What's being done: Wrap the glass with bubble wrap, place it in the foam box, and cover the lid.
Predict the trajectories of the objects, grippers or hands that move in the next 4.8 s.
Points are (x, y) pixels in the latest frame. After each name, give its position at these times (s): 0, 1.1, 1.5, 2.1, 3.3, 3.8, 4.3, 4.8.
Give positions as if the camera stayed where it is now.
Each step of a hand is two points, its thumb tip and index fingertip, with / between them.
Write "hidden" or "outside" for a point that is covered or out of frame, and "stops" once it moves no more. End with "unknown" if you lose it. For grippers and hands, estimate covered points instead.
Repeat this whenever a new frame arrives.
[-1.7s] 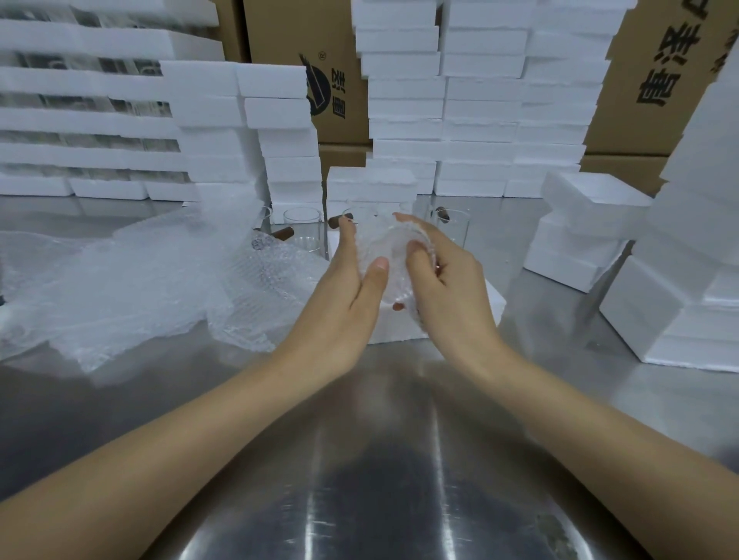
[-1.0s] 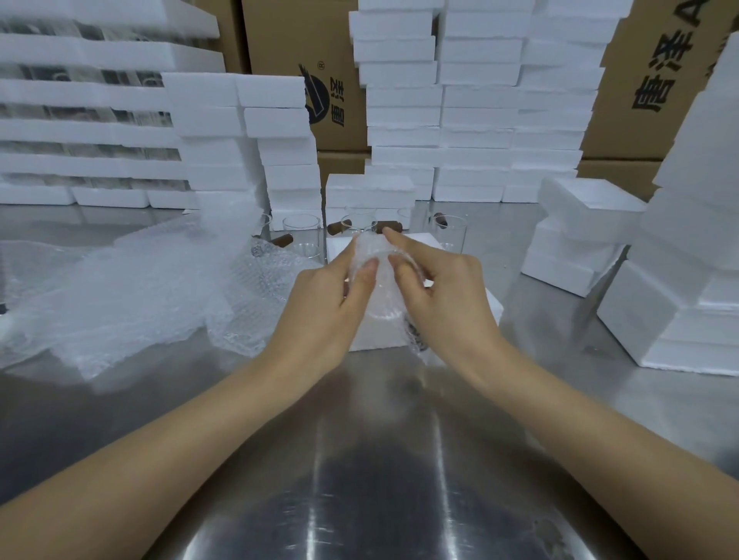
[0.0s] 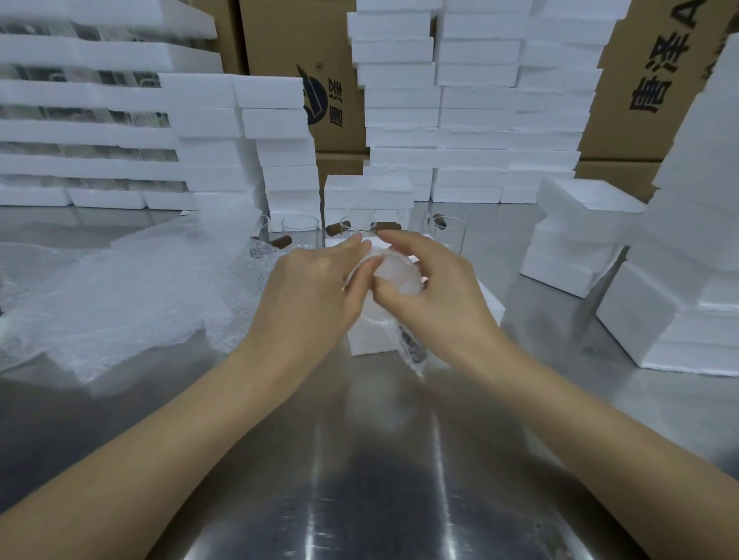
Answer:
bubble-wrapped glass cup with wooden handle: (390, 286) (374, 250) (351, 245) (357, 266) (360, 291) (350, 283) stops
white foam box base: (387, 333) (387, 333) (387, 333) (386, 320) (381, 321) (375, 317) (383, 313) (381, 297)
white foam box lid: (375, 242) (375, 242) (375, 242) (375, 242) (375, 242) (371, 252) (411, 244) (500, 164)
left hand: (374, 261)/(372, 249) (399, 286)/(386, 249) (379, 271)/(371, 270) (387, 289)/(375, 291) (384, 303)/(364, 300) (334, 344)/(351, 289) (350, 335)/(352, 266) (358, 316)/(326, 230)
right hand: (371, 274)/(373, 229) (395, 261)/(395, 239) (422, 226)/(397, 225) (420, 292)/(423, 288) (430, 293)/(428, 280) (446, 284)/(430, 252) (452, 262)/(451, 252) (534, 191)/(510, 192)

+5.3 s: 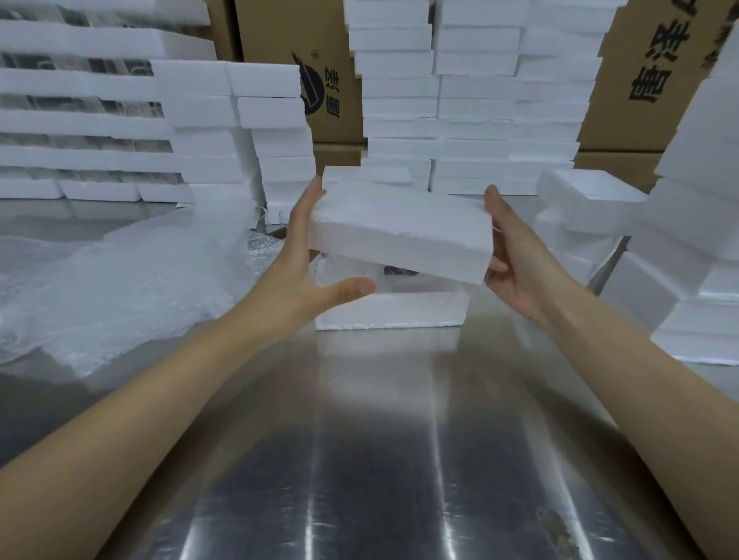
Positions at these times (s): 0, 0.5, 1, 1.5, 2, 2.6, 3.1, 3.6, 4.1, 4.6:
white foam box base: (390, 303) (390, 303) (392, 310) (392, 311) (391, 312) (397, 146) (358, 157) (366, 160) stops
white foam box lid: (401, 231) (393, 254) (394, 259) (395, 259) (393, 260) (400, 112) (356, 131) (366, 133) stops
white foam box lid: (592, 199) (592, 199) (592, 199) (592, 199) (592, 199) (592, 199) (592, 199) (592, 199) (617, 197) (612, 176)
left hand: (375, 275)/(322, 174) (348, 270)/(336, 223) (349, 308)/(332, 244) (347, 310)/(338, 237) (349, 308)/(341, 231) (312, 250)/(332, 269) (315, 254)/(335, 280) (320, 260)/(335, 283) (322, 263)/(337, 285) (320, 267)/(336, 287)
right hand: (484, 190)/(456, 211) (449, 235)/(429, 248) (444, 247)/(432, 224) (438, 279)/(434, 234) (445, 318)/(434, 237) (431, 163)/(461, 111) (398, 168)/(408, 120) (482, 171)/(490, 138) (532, 205)/(544, 174) (557, 215)/(552, 178)

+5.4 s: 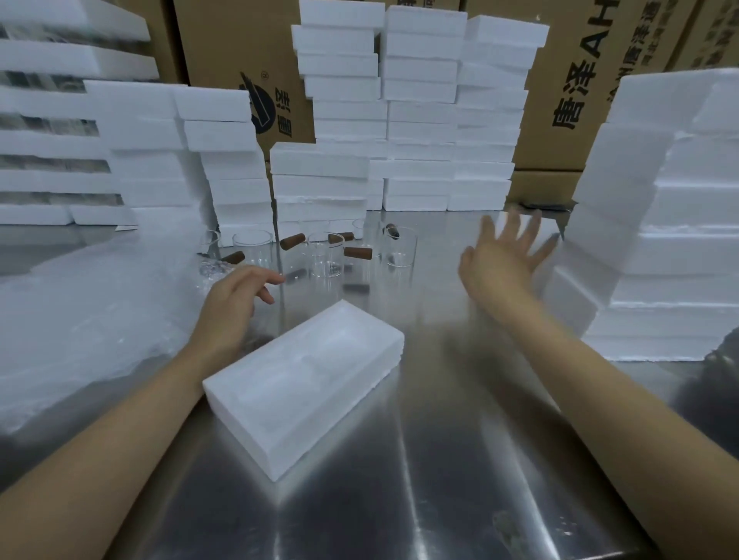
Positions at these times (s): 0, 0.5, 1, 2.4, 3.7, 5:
white foam box lid: (306, 381) (314, 384) (332, 343) (340, 357) (374, 361) (374, 361)
white foam box base: (531, 237) (482, 231) (468, 245) (343, 285) (329, 301) (329, 301)
glass cup with wooden handle: (327, 255) (327, 255) (327, 255) (327, 255) (346, 241) (328, 271)
clear bubble wrap bag: (202, 294) (202, 294) (202, 294) (202, 294) (223, 296) (292, 272)
left hand: (259, 272)/(284, 281) (290, 369)/(321, 330) (271, 341)/(302, 314) (289, 325)/(287, 299) (217, 297)/(219, 307) (298, 246)/(306, 228)
right hand: (477, 252)/(488, 219) (486, 259)/(492, 220) (463, 276)/(492, 236) (386, 307)/(375, 293) (385, 247)/(382, 231) (364, 272)/(396, 276)

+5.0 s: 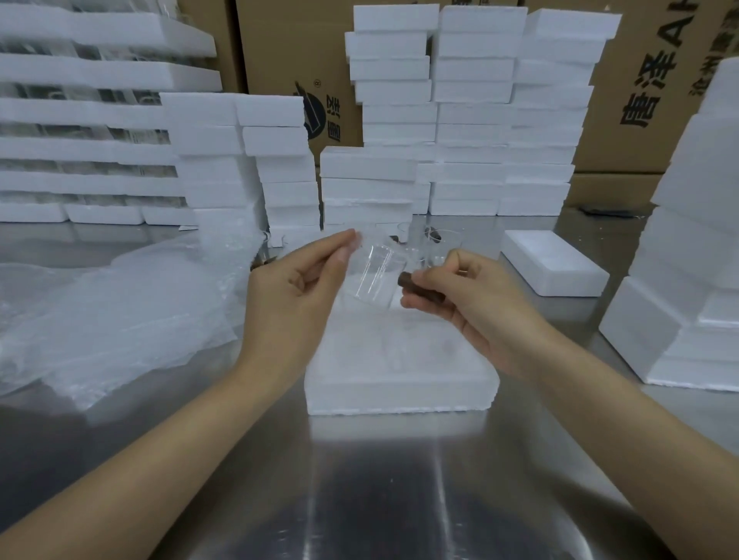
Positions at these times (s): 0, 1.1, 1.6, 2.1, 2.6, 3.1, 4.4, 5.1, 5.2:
glass cup with wooden handle: (375, 272) hidden (386, 283) (354, 256) (378, 274) (392, 272) (418, 300) (401, 283) (404, 283)
clear bubble wrap bag: (341, 271) hidden (458, 289) (400, 247) (421, 240) (409, 245) (427, 289) (405, 269) (407, 269)

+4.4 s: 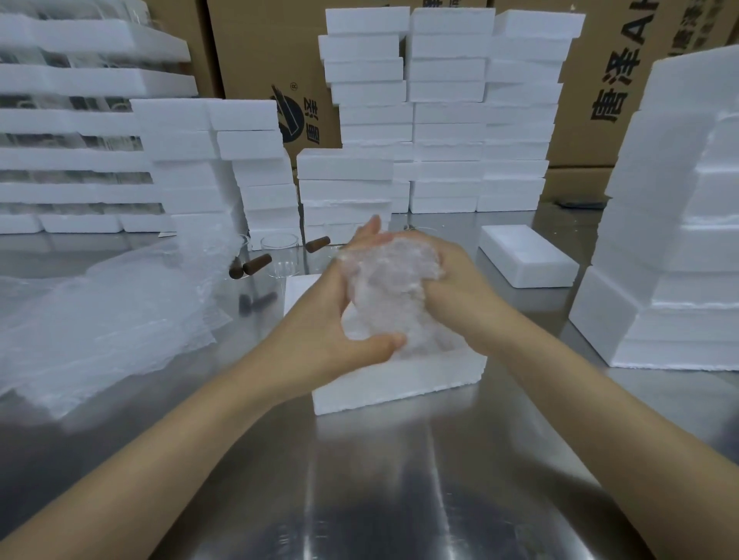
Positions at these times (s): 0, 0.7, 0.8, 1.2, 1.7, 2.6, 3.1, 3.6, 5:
glass cup with wooden handle: (387, 294) (371, 279) (374, 279) (367, 299) (383, 288) (365, 279) (377, 278) (369, 263) (378, 307)
clear bubble wrap bag: (390, 283) (371, 264) (373, 264) (366, 276) (384, 264) (365, 261) (379, 263) (371, 255) (378, 296)
left hand: (408, 337)/(391, 233) (385, 273)/(345, 221) (376, 260)/(349, 233) (347, 267)/(356, 264) (377, 259)/(365, 212) (354, 268)/(354, 241) (354, 271)/(351, 236) (354, 257)/(359, 300) (374, 282)/(370, 247)
right hand: (387, 268)/(368, 245) (400, 252)/(373, 225) (393, 258)/(371, 234) (362, 262)/(364, 214) (397, 262)/(420, 168) (360, 289)/(359, 246) (370, 271)/(376, 249) (369, 264)/(355, 261) (395, 278)/(371, 289)

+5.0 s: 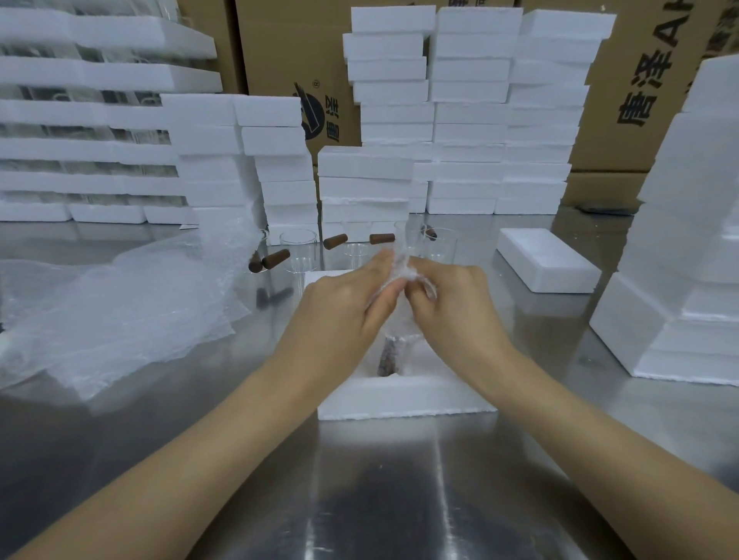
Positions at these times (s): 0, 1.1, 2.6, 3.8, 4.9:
white foam box lid: (404, 381) (404, 381) (404, 381) (404, 381) (452, 226)
glass cup with wooden handle: (398, 306) (386, 280) (380, 296) (369, 266) (355, 278)
clear bubble wrap bag: (398, 294) (386, 277) (376, 294) (370, 263) (350, 275)
left hand: (396, 281)/(393, 246) (393, 289)/(376, 276) (406, 328)/(387, 303) (371, 275)/(352, 266) (302, 256)/(315, 257)
right hand: (415, 278)/(392, 288) (402, 287)/(376, 269) (382, 287)/(366, 257) (427, 302)/(415, 288) (466, 269)/(454, 275)

